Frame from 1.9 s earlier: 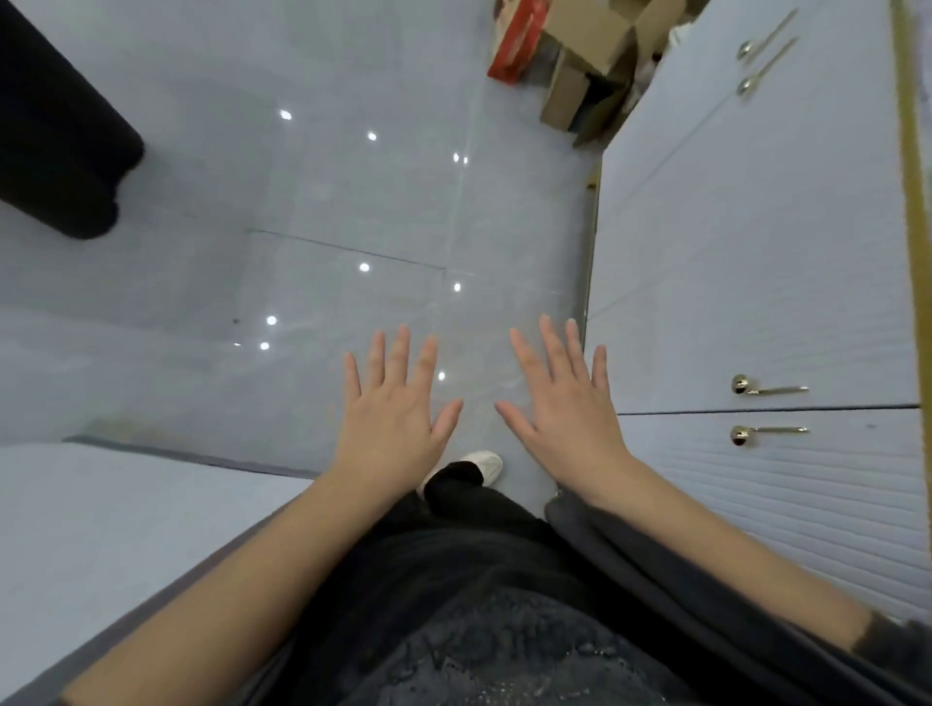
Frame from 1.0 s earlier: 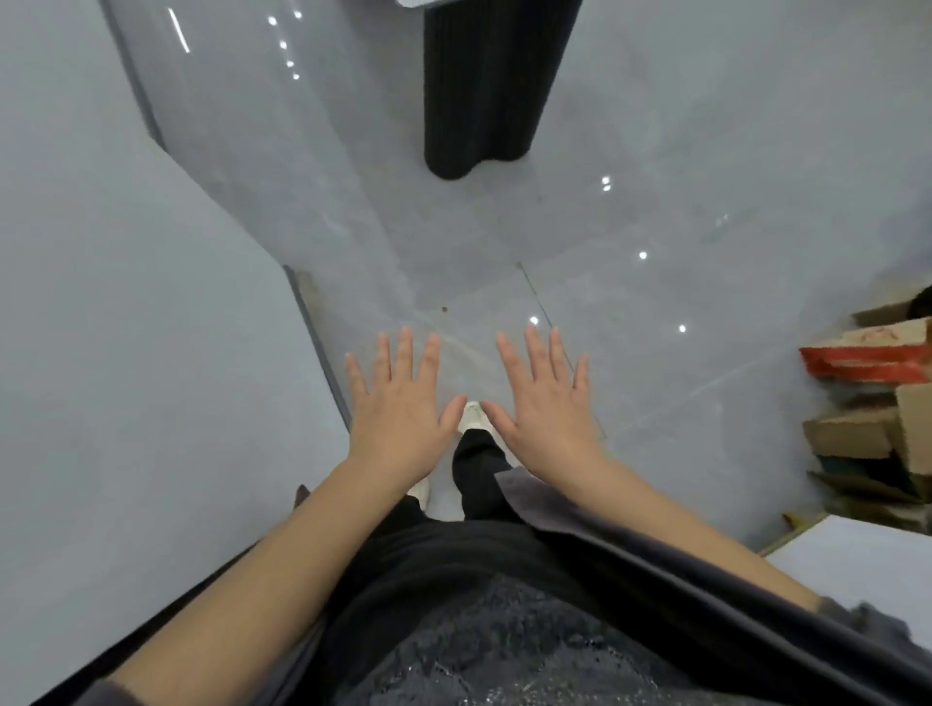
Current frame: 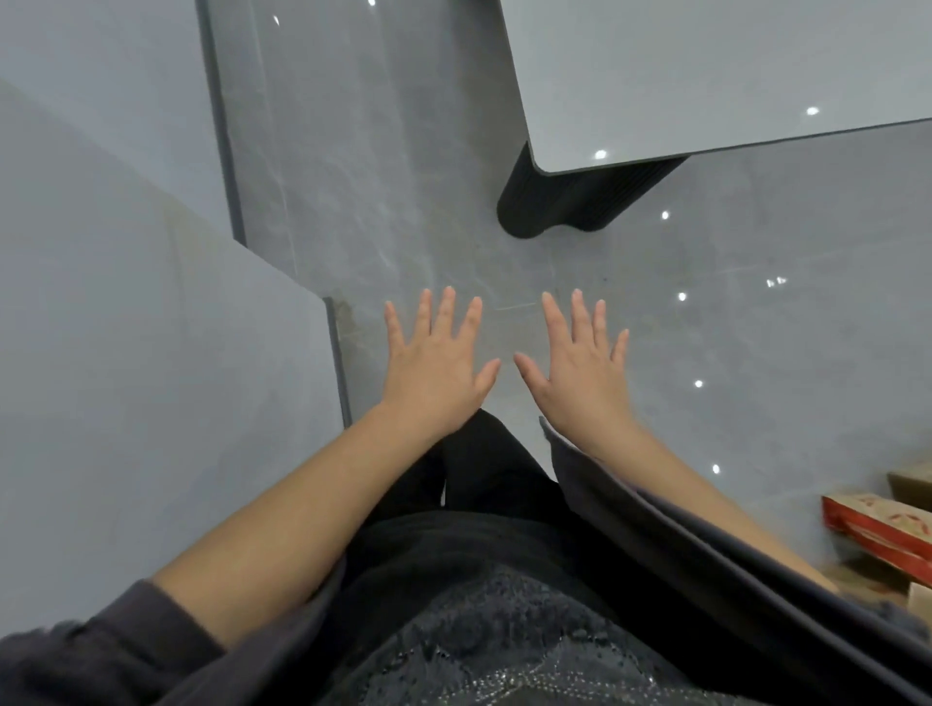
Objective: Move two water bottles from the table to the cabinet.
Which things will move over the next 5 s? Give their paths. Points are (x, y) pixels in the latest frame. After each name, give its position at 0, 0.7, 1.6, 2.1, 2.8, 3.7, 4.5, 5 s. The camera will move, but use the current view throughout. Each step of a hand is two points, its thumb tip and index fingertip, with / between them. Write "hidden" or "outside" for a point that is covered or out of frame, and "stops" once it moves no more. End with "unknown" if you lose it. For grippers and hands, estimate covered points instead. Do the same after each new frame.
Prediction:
left hand: (497, 352)/(474, 289) (526, 140)/(509, 93) outside outside outside outside outside outside
right hand: (519, 350)/(554, 292) (536, 137)/(563, 91) outside outside outside outside outside outside

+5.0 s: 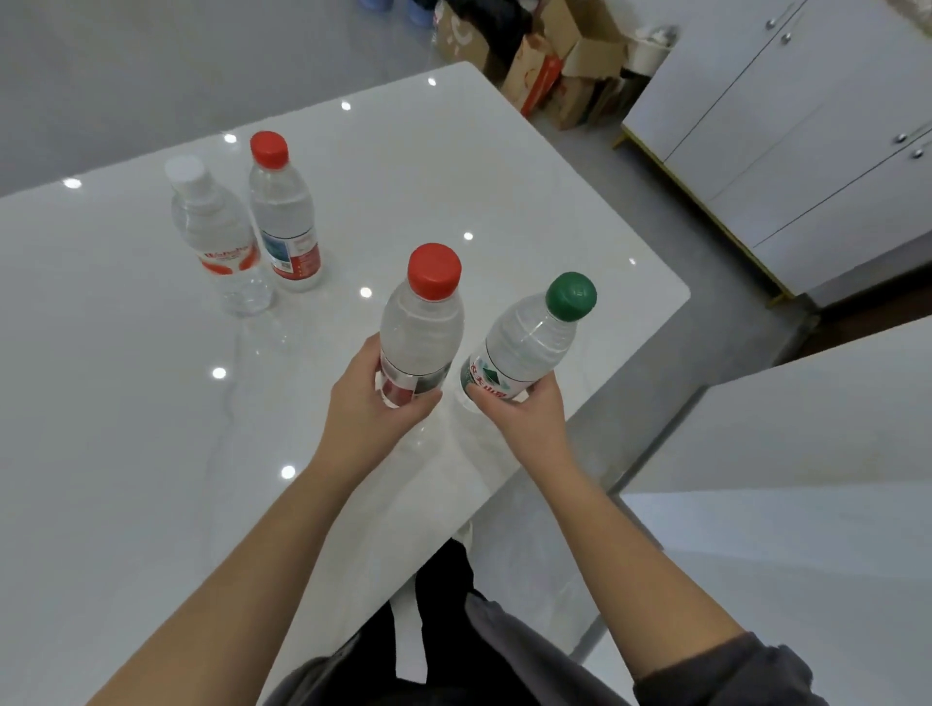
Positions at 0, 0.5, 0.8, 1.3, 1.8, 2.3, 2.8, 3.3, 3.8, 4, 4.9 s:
red-capped water bottle: (421, 329) (655, 352) (759, 340) (848, 269) outside outside outside outside outside outside outside
green-capped water bottle: (524, 344) (727, 392) (822, 381) (914, 331) outside outside outside outside outside outside outside
left hand: (439, 393)/(410, 340) (638, 418)/(629, 371) (737, 401)/(720, 356) (810, 332)/(802, 292) (893, 240)/(895, 212) outside outside outside outside outside outside
right hand: (467, 388)/(499, 352) (660, 425)/(701, 397) (753, 407)/(788, 385) (835, 349)/(878, 338) (916, 276)/outside outside outside outside outside outside outside

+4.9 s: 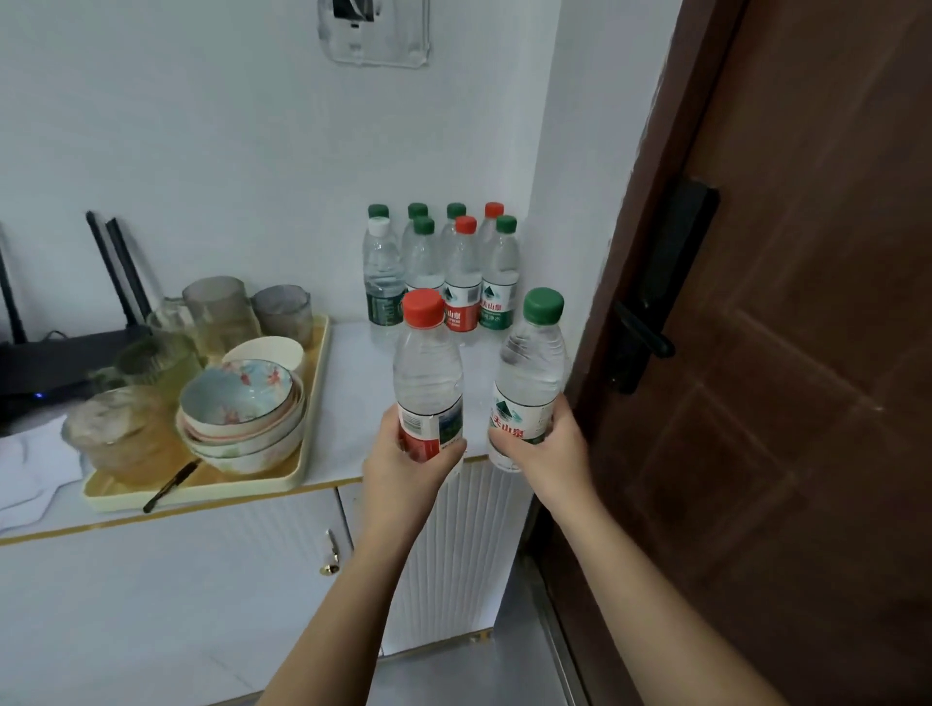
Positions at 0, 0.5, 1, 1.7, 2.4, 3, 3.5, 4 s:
red-capped water bottle: (428, 378) (439, 352) (464, 314) stops
green-capped water bottle: (529, 380) (512, 355) (513, 323) (506, 312) stops
left hand: (464, 443)/(430, 406) (459, 391)/(433, 369) (490, 346)/(463, 322) (488, 345)/(469, 336) (480, 354)/(458, 338) (483, 370)/(429, 343) (460, 488)/(409, 471) outside
right hand: (486, 432)/(520, 392) (478, 385)/(504, 359) (492, 349)/(512, 326) (490, 343)/(502, 315) (495, 349)/(502, 317) (507, 365)/(531, 334) (494, 449)/(492, 398) (396, 698)/(350, 625)

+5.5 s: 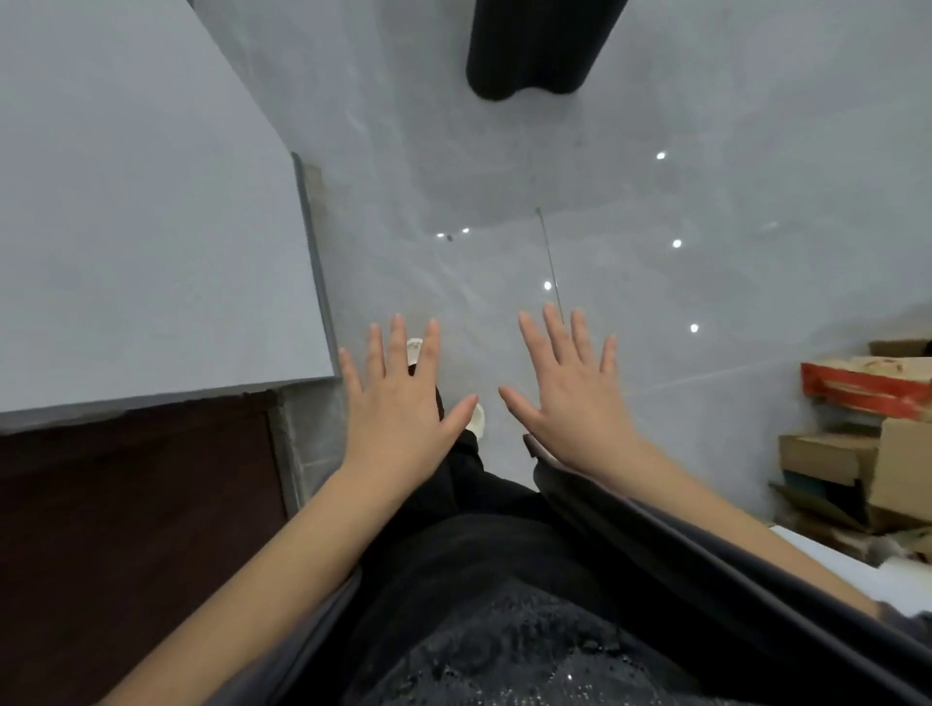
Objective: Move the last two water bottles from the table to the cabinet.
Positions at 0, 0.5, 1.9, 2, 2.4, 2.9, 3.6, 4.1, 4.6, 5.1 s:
left hand: (473, 386)/(429, 313) (420, 203)/(375, 137) outside outside outside outside outside outside outside outside
right hand: (502, 383)/(529, 311) (448, 206)/(474, 134) outside outside outside outside outside outside outside outside

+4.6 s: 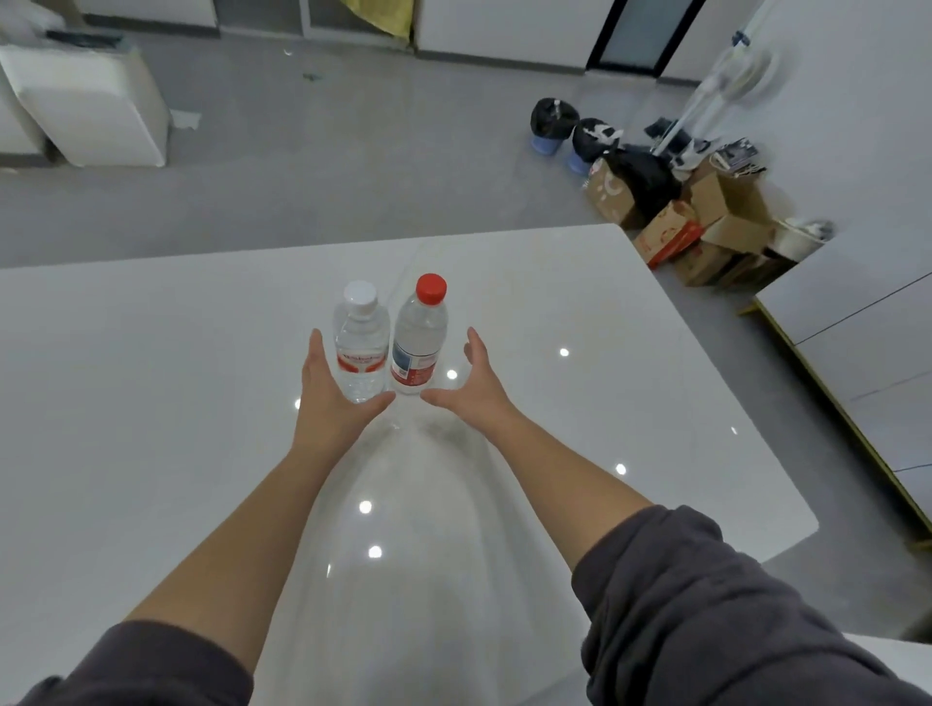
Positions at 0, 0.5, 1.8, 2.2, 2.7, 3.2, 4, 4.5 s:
white-capped water bottle with red label: (361, 342) (366, 334) (417, 470) (429, 463) (570, 464) (828, 522) outside outside
red-capped water bottle: (419, 335) (420, 336) (502, 475) (513, 476) (695, 508) outside outside outside
left hand: (409, 386)/(327, 333) (394, 372)/(361, 333) (431, 519)/(411, 454) (445, 511)/(420, 463) (583, 536)/(566, 473) (850, 615)/(818, 537) outside outside
right hand: (418, 392)/(471, 329) (402, 359)/(429, 320) (459, 507)/(494, 466) (460, 497)/(498, 471) (629, 531)/(676, 499) (883, 620)/outside outside outside

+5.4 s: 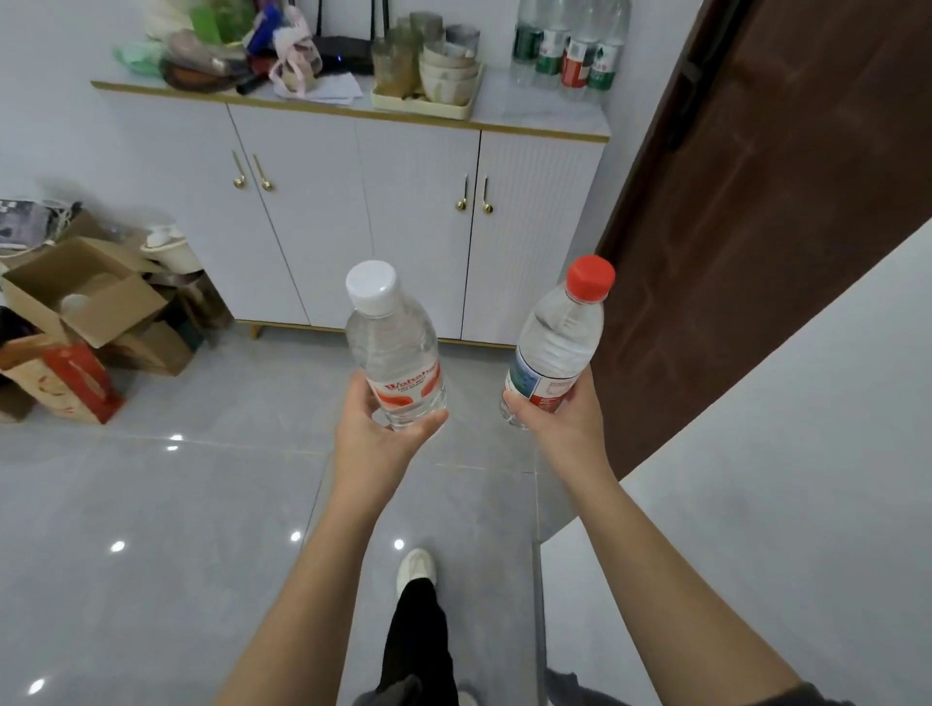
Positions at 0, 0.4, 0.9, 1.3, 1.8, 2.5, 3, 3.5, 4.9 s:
white-capped water bottle with red label: (395, 346) (423, 224) (447, 159) (497, 114) (526, 58) (527, 61) (530, 58) (532, 41) (529, 36)
red-capped water bottle: (556, 344) (547, 235) (551, 177) (568, 126) (589, 74) (580, 66) (574, 67) (560, 54) (557, 42)
left hand: (445, 416)/(402, 373) (453, 277)/(426, 242) (467, 206)/(447, 177) (511, 153)/(494, 127) (542, 96)/(523, 79) (537, 94)/(521, 75) (537, 92)/(522, 69) (537, 79)/(528, 55) (541, 67)/(524, 52)
right hand: (503, 395)/(541, 354) (501, 274)/(535, 239) (510, 213)/(539, 182) (535, 155)/(560, 130) (558, 99)/(582, 81) (553, 91)/(574, 79) (553, 100)/(574, 84) (545, 87)/(567, 79) (569, 83)/(624, 57)

